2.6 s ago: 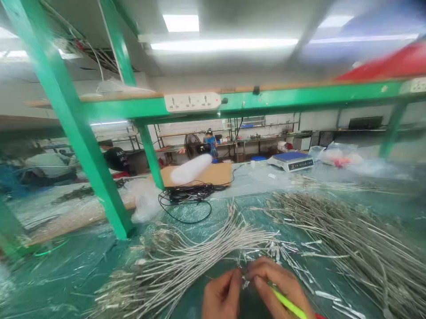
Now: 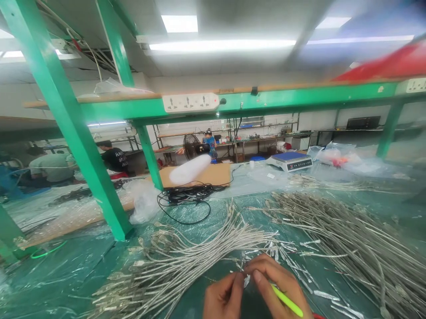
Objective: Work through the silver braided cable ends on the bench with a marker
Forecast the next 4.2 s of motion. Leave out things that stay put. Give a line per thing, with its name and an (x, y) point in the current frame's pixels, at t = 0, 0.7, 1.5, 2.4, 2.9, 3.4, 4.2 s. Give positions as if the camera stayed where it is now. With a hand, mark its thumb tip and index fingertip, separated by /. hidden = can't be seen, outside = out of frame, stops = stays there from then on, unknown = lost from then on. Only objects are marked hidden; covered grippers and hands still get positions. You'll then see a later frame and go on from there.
silver braided cable: (242, 276) (231, 276) (235, 276) (235, 278) stops
left hand: (245, 273)/(248, 301) (234, 265)/(241, 269) (240, 272)/(244, 270) (242, 273)/(247, 272) (243, 274)/(250, 275) stops
right hand: (256, 274)/(248, 282) (255, 282)/(246, 281) (253, 284)/(243, 283) (253, 287)/(242, 287) (254, 284)/(243, 283) stops

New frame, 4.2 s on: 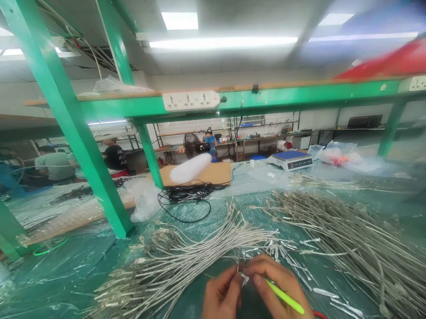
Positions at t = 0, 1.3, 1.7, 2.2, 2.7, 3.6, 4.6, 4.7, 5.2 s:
neon yellow-green marker tool: (284, 296) (280, 293) (276, 309) (283, 294) (283, 282) (280, 291) (282, 289) (281, 288) (284, 291)
left hand: (244, 272)/(250, 274) (248, 272)/(253, 285) (247, 279)/(255, 285) (243, 270)/(248, 270) (244, 273)/(249, 272) (243, 271)/(248, 270) (241, 268)/(247, 274) (242, 268)/(247, 272) (238, 266)/(243, 270)
right hand: (254, 278)/(245, 282) (256, 274)/(245, 271) (249, 297)/(238, 302) (256, 276)/(247, 280) (261, 265)/(252, 258) (255, 274)/(244, 276) (258, 270)/(250, 268) (257, 269)/(249, 267) (257, 271)/(250, 272)

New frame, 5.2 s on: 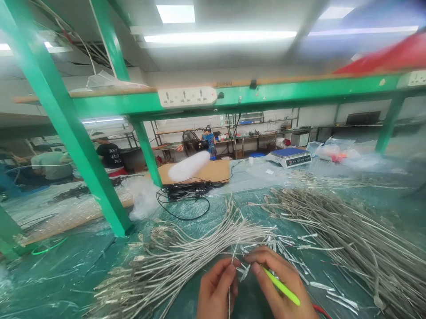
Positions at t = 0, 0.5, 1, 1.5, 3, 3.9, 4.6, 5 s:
neon yellow-green marker tool: (280, 285) (279, 284) (279, 283) (283, 281) (279, 272) (280, 274) stops
right hand: (254, 267)/(247, 268) (256, 264)/(248, 261) (257, 265)/(249, 264) (259, 263)/(251, 260) (255, 263)/(246, 267) (255, 264)/(247, 272) (257, 263)/(249, 271) (257, 264)/(249, 275)

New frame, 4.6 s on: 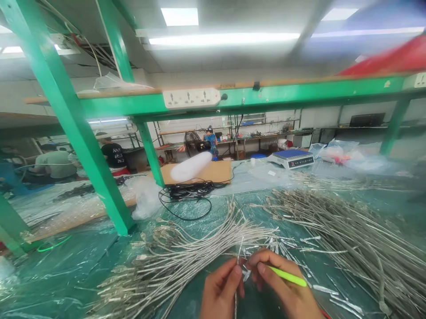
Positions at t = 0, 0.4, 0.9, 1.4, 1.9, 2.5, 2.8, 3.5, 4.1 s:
neon yellow-green marker tool: (285, 275) (285, 276) (282, 275) (285, 273) (285, 276) (288, 277) (286, 276) (286, 285) (284, 275)
left hand: (243, 264)/(249, 265) (243, 264)/(250, 269) (243, 264)/(250, 270) (242, 264)/(248, 265) (245, 265)/(251, 274) (245, 265)/(251, 266) stops
right hand: (260, 264)/(252, 272) (260, 265)/(252, 276) (257, 265)/(249, 272) (260, 262)/(252, 272) (260, 266)/(250, 277) (262, 263)/(249, 267) (260, 262)/(250, 266) (258, 273)/(252, 293) (262, 260)/(253, 248)

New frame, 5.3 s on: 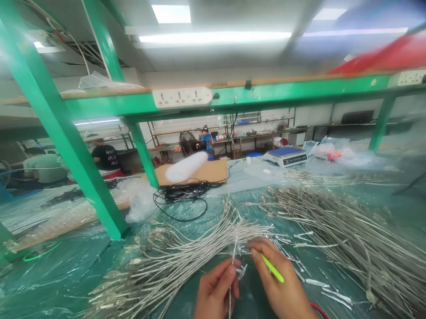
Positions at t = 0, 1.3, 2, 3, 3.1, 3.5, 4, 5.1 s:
neon yellow-green marker tool: (270, 266) (275, 287) (267, 265) (277, 265) (277, 265) (277, 265) (275, 260) (276, 255)
right hand: (253, 250)/(245, 248) (250, 272)/(240, 271) (249, 254)/(243, 259) (251, 256)/(240, 265) (251, 256)/(240, 265) (251, 256)/(241, 265) (252, 251)/(241, 260) (254, 249)/(247, 261)

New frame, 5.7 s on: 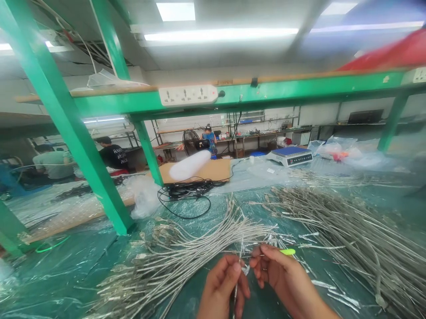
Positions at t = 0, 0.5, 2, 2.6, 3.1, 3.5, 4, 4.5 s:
right hand: (260, 246)/(255, 256) (262, 246)/(256, 256) (259, 251)/(251, 261) (260, 249)/(252, 259) (260, 251)/(252, 263) (262, 246)/(253, 251) (262, 244)/(257, 255) (262, 243)/(254, 247)

